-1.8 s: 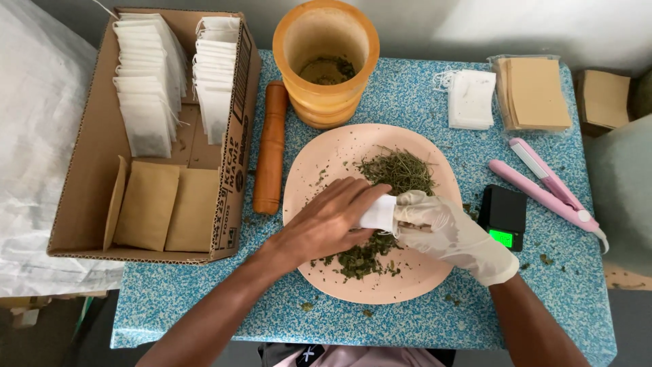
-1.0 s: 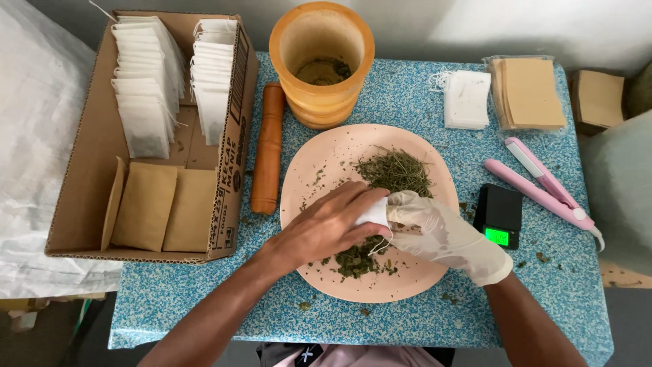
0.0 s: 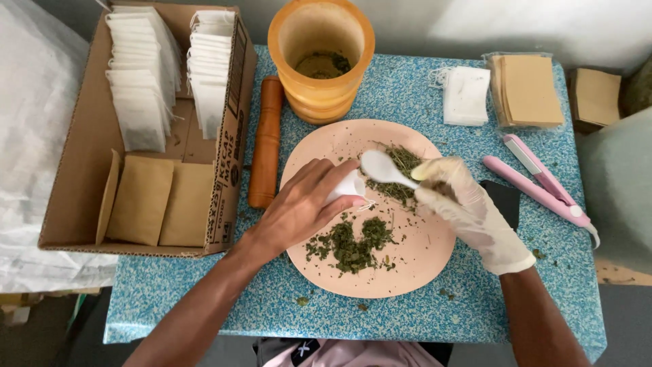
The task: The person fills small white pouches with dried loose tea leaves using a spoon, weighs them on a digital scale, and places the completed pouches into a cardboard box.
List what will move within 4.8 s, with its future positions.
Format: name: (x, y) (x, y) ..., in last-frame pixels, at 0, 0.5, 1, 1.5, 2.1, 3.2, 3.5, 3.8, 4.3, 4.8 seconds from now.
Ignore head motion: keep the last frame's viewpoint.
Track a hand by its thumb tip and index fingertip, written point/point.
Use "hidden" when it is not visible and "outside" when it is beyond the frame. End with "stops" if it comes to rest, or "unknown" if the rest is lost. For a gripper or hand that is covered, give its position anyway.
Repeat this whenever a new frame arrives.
small white tea pouch: (347, 187) (344, 184) (350, 191) (352, 193) (355, 196) (354, 198) (352, 193) (349, 188) (357, 203) (358, 203)
white plastic spoon: (397, 176) (434, 175) (433, 202) (434, 201) (407, 210) (394, 221) (395, 223) (417, 220) (428, 193) (403, 192)
left hand: (359, 202)/(365, 164) (357, 203)/(351, 163) (361, 211)/(357, 168) (363, 213)/(359, 172) (364, 216)/(363, 175) (369, 216)/(371, 177) (365, 212)/(366, 171) (358, 208)/(353, 168) (366, 225)/(364, 182) (367, 226)/(365, 181)
right hand: (417, 196)/(417, 176) (460, 252)/(435, 177) (462, 194)/(447, 185) (458, 195)/(442, 196) (431, 205)/(411, 206) (415, 206)/(400, 210) (419, 206)/(404, 210) (446, 203)/(423, 207) (463, 179)/(451, 177) (428, 183)/(405, 181)

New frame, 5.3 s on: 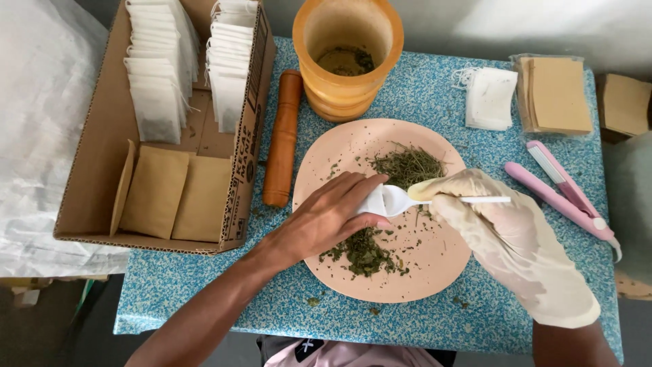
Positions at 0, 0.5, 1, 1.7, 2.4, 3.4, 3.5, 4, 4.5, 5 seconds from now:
small white tea pouch: (373, 202) (375, 205) (370, 201) (364, 185) stops
white plastic spoon: (416, 202) (410, 203) (403, 210) (395, 218) (384, 224) (410, 218) (410, 222) (411, 232) (412, 230) (401, 230)
left hand: (381, 223)/(385, 178) (384, 235)/(386, 174) (382, 221)/(381, 166) (373, 202)/(374, 153) (371, 199)/(369, 151) (370, 200)/(372, 154) (371, 204)/(370, 154) (372, 205)/(371, 156) (373, 202)/(376, 157) (373, 203)/(372, 162)
right hand: (441, 204)/(418, 191) (419, 212)/(398, 200) (425, 231)/(413, 211) (422, 206)/(405, 202) (414, 221)/(397, 209) (434, 209)/(415, 200) (433, 212)/(415, 212) (429, 217)/(413, 223) (429, 204)/(417, 207) (418, 212)/(405, 214)

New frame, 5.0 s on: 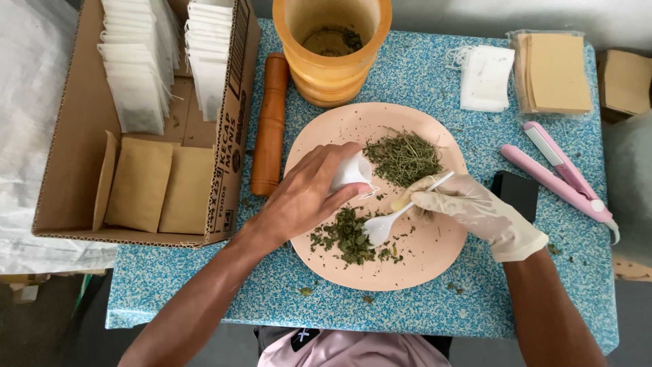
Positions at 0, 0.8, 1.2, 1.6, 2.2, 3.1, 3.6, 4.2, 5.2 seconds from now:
small white tea pouch: (354, 172) (361, 181) (364, 183) (363, 180) (350, 161) (354, 167) (356, 170) (356, 169) (361, 182)
white plastic spoon: (395, 216) (443, 175) (415, 170) (394, 188) (432, 189) (407, 220) (405, 219) (386, 215) (427, 167)
left hand: (365, 189)/(363, 146) (371, 204)/(368, 156) (373, 207)/(370, 157) (371, 202)/(367, 151) (357, 180)/(351, 137) (361, 183)/(360, 140) (363, 186)/(365, 143) (363, 187)/(368, 143) (371, 204)/(368, 158)
right hand: (413, 198)/(400, 200) (487, 157)/(472, 169) (445, 165)/(425, 158) (405, 199)/(391, 182) (452, 179)/(434, 177) (428, 205)/(410, 208) (419, 190)/(414, 198) (406, 197)/(394, 204) (472, 155)/(450, 157)

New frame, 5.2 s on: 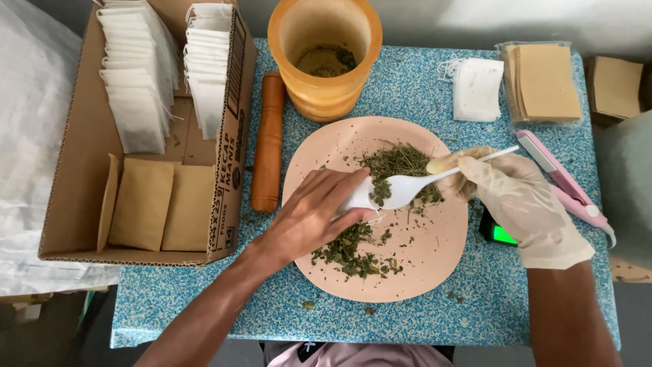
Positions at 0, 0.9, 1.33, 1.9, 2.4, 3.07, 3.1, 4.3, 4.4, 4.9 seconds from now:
small white tea pouch: (360, 197) (354, 186) (350, 179) (351, 180) (351, 181) (352, 183) (351, 183) (354, 186) (355, 186) (356, 191)
white plastic spoon: (424, 180) (422, 189) (382, 221) (380, 243) (402, 242) (393, 238) (391, 238) (392, 222) (391, 223) (435, 197)
left hand: (370, 218)/(366, 174) (362, 204)/(356, 162) (356, 194)/(353, 155) (357, 196)/(355, 157) (357, 200)/(354, 159) (358, 201)/(356, 161) (358, 201)/(355, 161) (360, 201)/(362, 160) (360, 201)/(361, 161) (364, 211)/(359, 167)
right hand: (466, 168)/(445, 170) (459, 203)/(445, 185) (411, 206)/(390, 207) (398, 227)/(383, 224) (421, 222)/(401, 230) (416, 226)/(394, 229) (417, 225)/(396, 229) (416, 197)/(406, 201) (414, 198)/(400, 203) (480, 179)/(454, 184)

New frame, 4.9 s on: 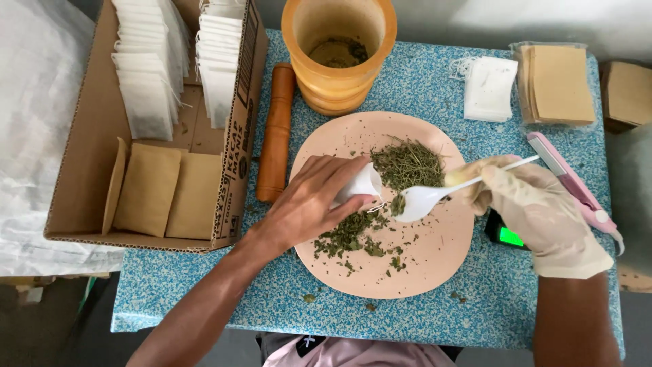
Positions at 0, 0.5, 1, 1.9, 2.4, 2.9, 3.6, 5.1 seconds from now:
small white tea pouch: (363, 182) (366, 187) (364, 179) (359, 171) (356, 170) (344, 162) (333, 156) (331, 157)
white plastic spoon: (443, 192) (418, 179) (441, 177) (420, 190) (406, 207) (407, 200) (395, 150) (364, 195)
left hand: (370, 204)/(367, 159) (372, 207)/(372, 165) (364, 194)/(365, 159) (360, 190)/(361, 153) (360, 183)/(363, 148) (349, 169)/(350, 141) (341, 155)/(334, 131) (339, 157)/(331, 136)
right hand: (490, 176)/(463, 179) (449, 183)/(424, 172) (471, 180)/(452, 173) (447, 183)/(427, 180) (432, 197)/(413, 192) (438, 199)/(418, 189) (391, 156)/(379, 150) (379, 184)/(358, 171)

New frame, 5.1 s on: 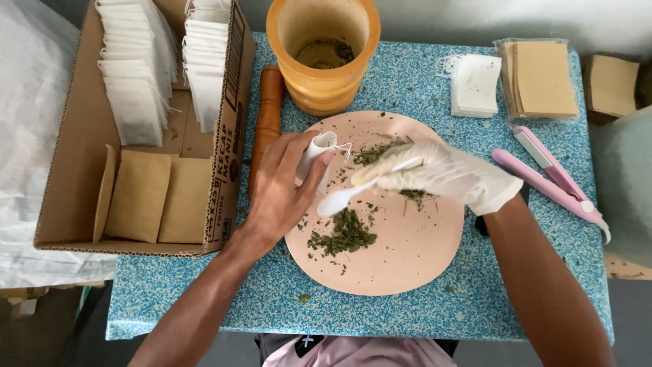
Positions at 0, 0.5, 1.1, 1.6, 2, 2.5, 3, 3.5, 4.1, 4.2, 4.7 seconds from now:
small white tea pouch: (319, 156) (325, 160) (339, 167) (342, 178) (345, 187) (346, 185) (346, 190) (345, 191) (347, 180) (344, 180) (350, 179)
white plastic spoon: (352, 192) (387, 191) (383, 202) (405, 209) (420, 218) (392, 223) (424, 201) (402, 170) (381, 180) (397, 174) (422, 167)
left hand: (327, 156)/(319, 135) (334, 165)/(330, 144) (343, 176)/(345, 152) (344, 178)/(353, 157) (362, 210)/(353, 158) (358, 203)/(353, 152) (360, 209)/(352, 166) (361, 206)/(356, 168) (357, 194)/(352, 157) stops
right hand: (366, 181)/(346, 168) (415, 191)/(393, 177) (411, 203)/(390, 191) (455, 188)/(415, 198) (546, 175)/(462, 174) (411, 206)/(399, 204) (497, 191)/(441, 184) (441, 157)/(410, 159) (421, 197)/(392, 177) (429, 186)/(404, 171) (463, 161)/(439, 156)

